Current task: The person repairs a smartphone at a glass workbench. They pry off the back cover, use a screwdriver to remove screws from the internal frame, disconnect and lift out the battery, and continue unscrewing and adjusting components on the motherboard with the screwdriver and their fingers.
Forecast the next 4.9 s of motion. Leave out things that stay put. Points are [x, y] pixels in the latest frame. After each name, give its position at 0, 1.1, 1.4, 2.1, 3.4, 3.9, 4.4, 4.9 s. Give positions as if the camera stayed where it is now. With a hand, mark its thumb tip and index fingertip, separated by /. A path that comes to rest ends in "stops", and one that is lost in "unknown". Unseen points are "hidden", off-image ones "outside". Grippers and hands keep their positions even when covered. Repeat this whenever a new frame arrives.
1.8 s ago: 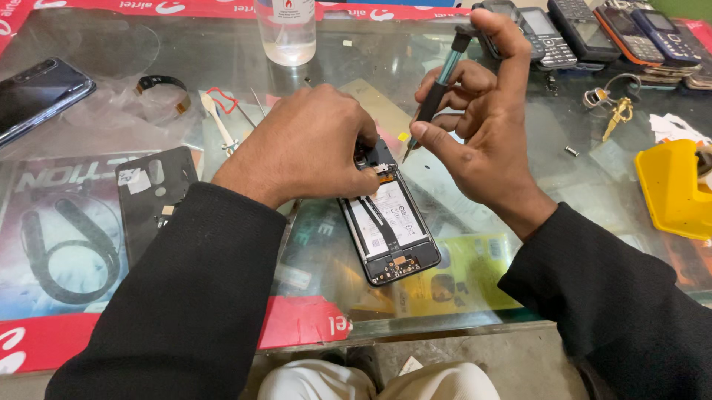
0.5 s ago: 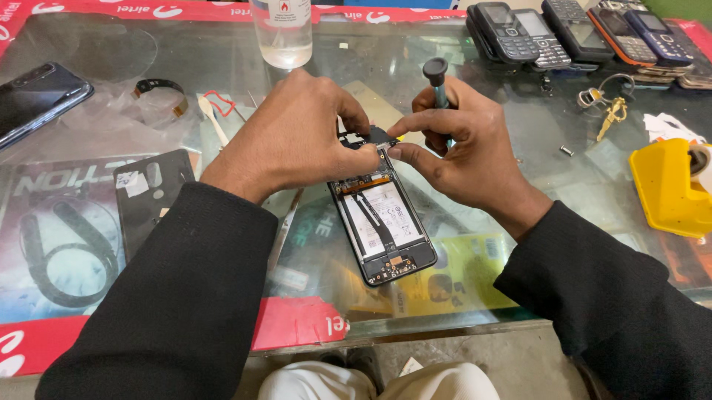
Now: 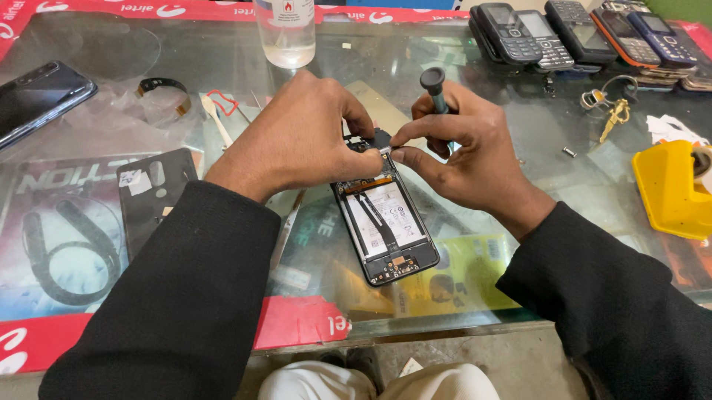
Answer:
black and teal precision screwdriver: [441, 106] [424, 106] [440, 90] [444, 85] [408, 118] [408, 119] [420, 99] [427, 96]
black motherboard cover plate: [369, 142] [379, 158] [374, 158] [367, 165] [367, 165] [366, 161] [365, 116] [372, 129]
left hand: [365, 159]/[359, 127] [366, 177]/[365, 145] [375, 166]/[375, 126] [397, 130]/[399, 120] [138, 223]/[143, 205] [347, 194]/[335, 167] [347, 116]/[357, 99] [349, 117]/[362, 112]
right hand: [394, 155]/[397, 140] [401, 163]/[406, 158] [401, 145]/[406, 137] [405, 135]/[406, 131] [387, 190]/[383, 131] [386, 182]/[383, 140] [399, 137]/[401, 127] [406, 137]/[416, 135]

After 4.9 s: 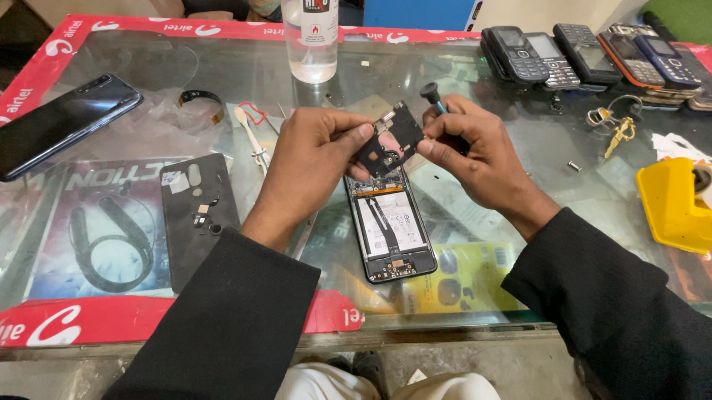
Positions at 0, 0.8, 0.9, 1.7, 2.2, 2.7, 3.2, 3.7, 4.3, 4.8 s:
black and teal precision screwdriver: [442, 111] [443, 110] [431, 120] [426, 125] [441, 107] [476, 139] [446, 148] [438, 157] [439, 147] [434, 151]
opened smartphone body: [388, 217] [388, 217] [388, 217] [400, 228] [407, 232] stops
black motherboard cover plate: [389, 140] [336, 140] [244, 125] [212, 162] [220, 148] stops
left hand: [368, 129]/[380, 124] [280, 159]/[271, 142] [194, 151]/[184, 133] [207, 173]/[210, 152] [377, 170]/[392, 151] [384, 187]/[391, 160] [377, 190]/[392, 161] [377, 184]/[391, 163] stops
right hand: [421, 149]/[430, 147] [421, 137]/[420, 134] [410, 152]/[406, 134] [412, 197]/[411, 163] [421, 157]/[427, 127] [477, 96]/[435, 147] [415, 179]/[411, 175] [410, 187]/[405, 183] [410, 178]/[407, 182] [405, 180]/[401, 183]

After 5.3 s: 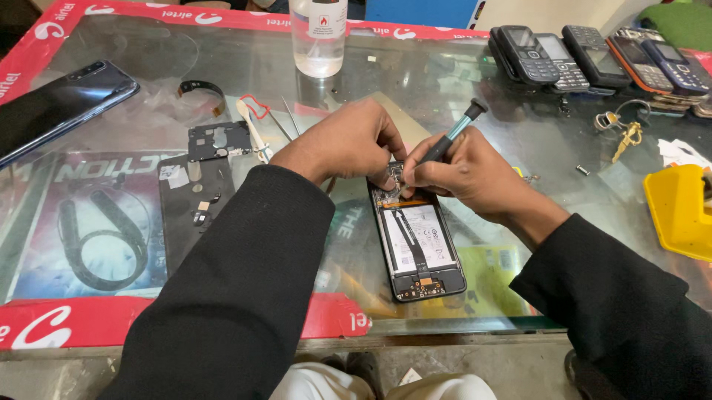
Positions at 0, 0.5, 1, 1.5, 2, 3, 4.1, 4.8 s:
black and teal precision screwdriver: [443, 144] [441, 150] [453, 137] [448, 140] [456, 140] [468, 136] [464, 133] [478, 133]
right hand: [411, 177]/[409, 181] [408, 179]/[404, 185] [423, 165]/[417, 170] [419, 172]/[415, 179] [426, 167]/[419, 171] [442, 165]/[438, 171] [443, 160]/[433, 171] [442, 135]/[426, 146]

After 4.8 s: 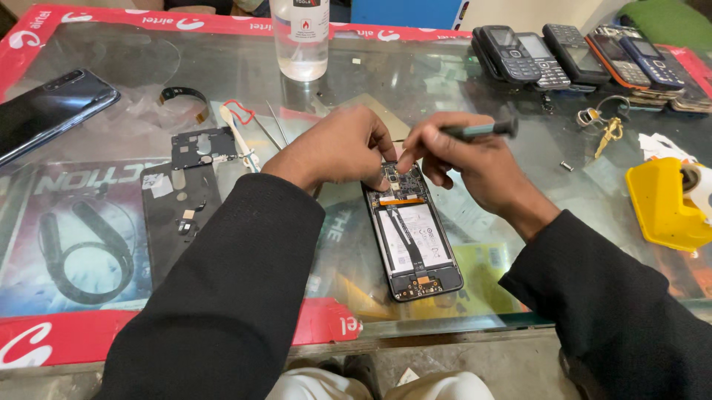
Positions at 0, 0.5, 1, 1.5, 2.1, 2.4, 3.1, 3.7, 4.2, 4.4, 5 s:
black and teal precision screwdriver: [462, 132] [452, 175] [494, 149] [459, 196] [462, 184] [453, 182] [530, 182] [500, 249] [545, 234] [551, 233] [543, 230]
opened smartphone body: [412, 230] [410, 231] [411, 229] [413, 227] [420, 224] [424, 221] [428, 218] [423, 224] [430, 225] stops
black flex cable with charging board: [411, 243] [411, 243] [411, 243] [411, 243] [411, 243] [411, 243] [411, 243] [438, 231] [496, 223] [500, 209] [496, 196]
left hand: [374, 183]/[385, 160] [375, 183]/[383, 161] [378, 183]/[388, 160] [380, 181]/[392, 155] [383, 183]/[392, 155] [400, 190]/[404, 177] [397, 205]/[395, 185] [427, 203]/[414, 190] [398, 238]/[425, 212] [395, 238]/[424, 213] [447, 229]/[451, 203]
right hand: [427, 135]/[412, 147] [412, 206]/[409, 181] [457, 134]/[429, 140] [424, 198]/[419, 180] [425, 190]/[426, 175] [426, 181]/[425, 165] [489, 173]/[464, 163] [440, 257]/[454, 228] [478, 235]/[504, 215] [480, 222]/[506, 205] [479, 216]/[496, 203]

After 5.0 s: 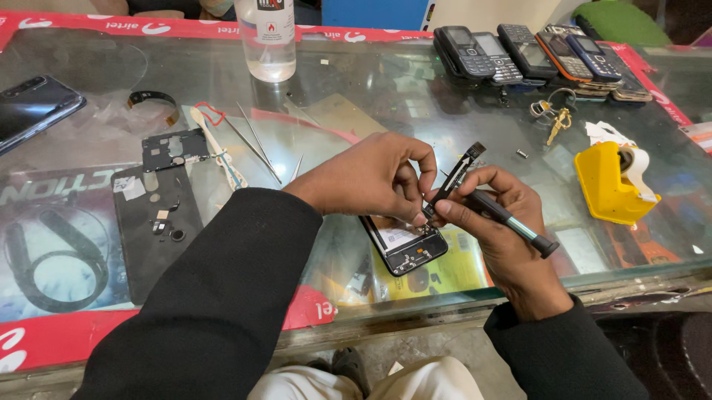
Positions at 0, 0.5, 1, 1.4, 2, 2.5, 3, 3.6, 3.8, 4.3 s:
black and teal precision screwdriver: [503, 216] [476, 211] [476, 208] [478, 212] [469, 214] [460, 211] [466, 214] stops
opened smartphone body: [397, 224] [397, 224] [387, 209] [384, 210] [384, 213] [388, 211] [395, 232] [381, 202] stops
black flex cable with charging board: [451, 183] [436, 77] [110, 133] [154, 164] [140, 174] stops
white phone battery with orange ribbon: [395, 231] [395, 231] [395, 231] [395, 231] [395, 231] [391, 215] [396, 203] [298, 109] [127, 107] [65, 144]
left hand: [416, 220]/[418, 195] [433, 123]/[423, 107] [99, 165]/[100, 158] [125, 168]/[116, 154] [354, 184]/[362, 170] [386, 170]/[375, 172] [389, 202]/[382, 142] [277, 89]/[235, 70] [80, 101]/[28, 46] [61, 120]/[9, 101]
right hand: [446, 207]/[460, 193] [429, 215]/[442, 197] [431, 209]/[438, 197] [433, 216]/[438, 198] [428, 219]/[429, 198] [415, 220]/[427, 192] [419, 215]/[434, 196] [422, 220]/[432, 206] [424, 217]/[434, 204] [426, 213]/[435, 203]

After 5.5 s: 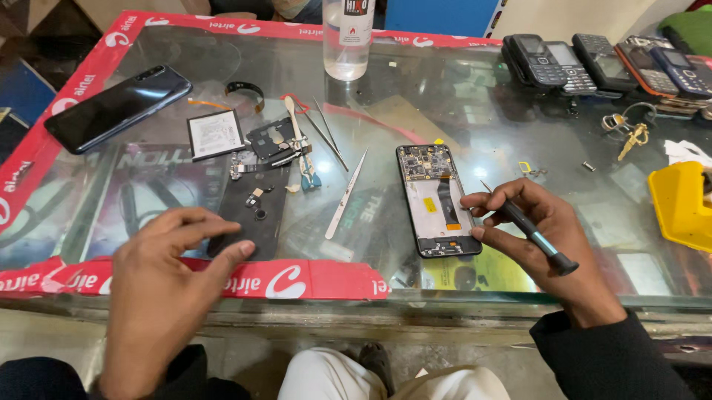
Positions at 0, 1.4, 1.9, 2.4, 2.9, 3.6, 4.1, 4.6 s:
black and teal precision screwdriver: [530, 230] [663, 246] [582, 273] [548, 237] [647, 152] [480, 225] [515, 198] [502, 187]
opened smartphone body: [438, 200] [424, 211] [427, 213] [429, 212] [432, 212] [430, 218] [430, 214] [422, 216]
left hand: [241, 246]/[228, 225] [410, 151]/[422, 142] [407, 152]/[420, 141] [404, 148]/[421, 142] [416, 186]/[424, 148] [418, 197]/[419, 153] [411, 190]/[420, 147] [395, 190]/[408, 146]
right hand: [478, 233]/[491, 214] [618, 213]/[638, 187] [551, 245]/[556, 237] [498, 221]/[516, 213] [602, 119]/[540, 140] [445, 217]/[445, 193] [473, 190]/[455, 177] [470, 183]/[474, 176]

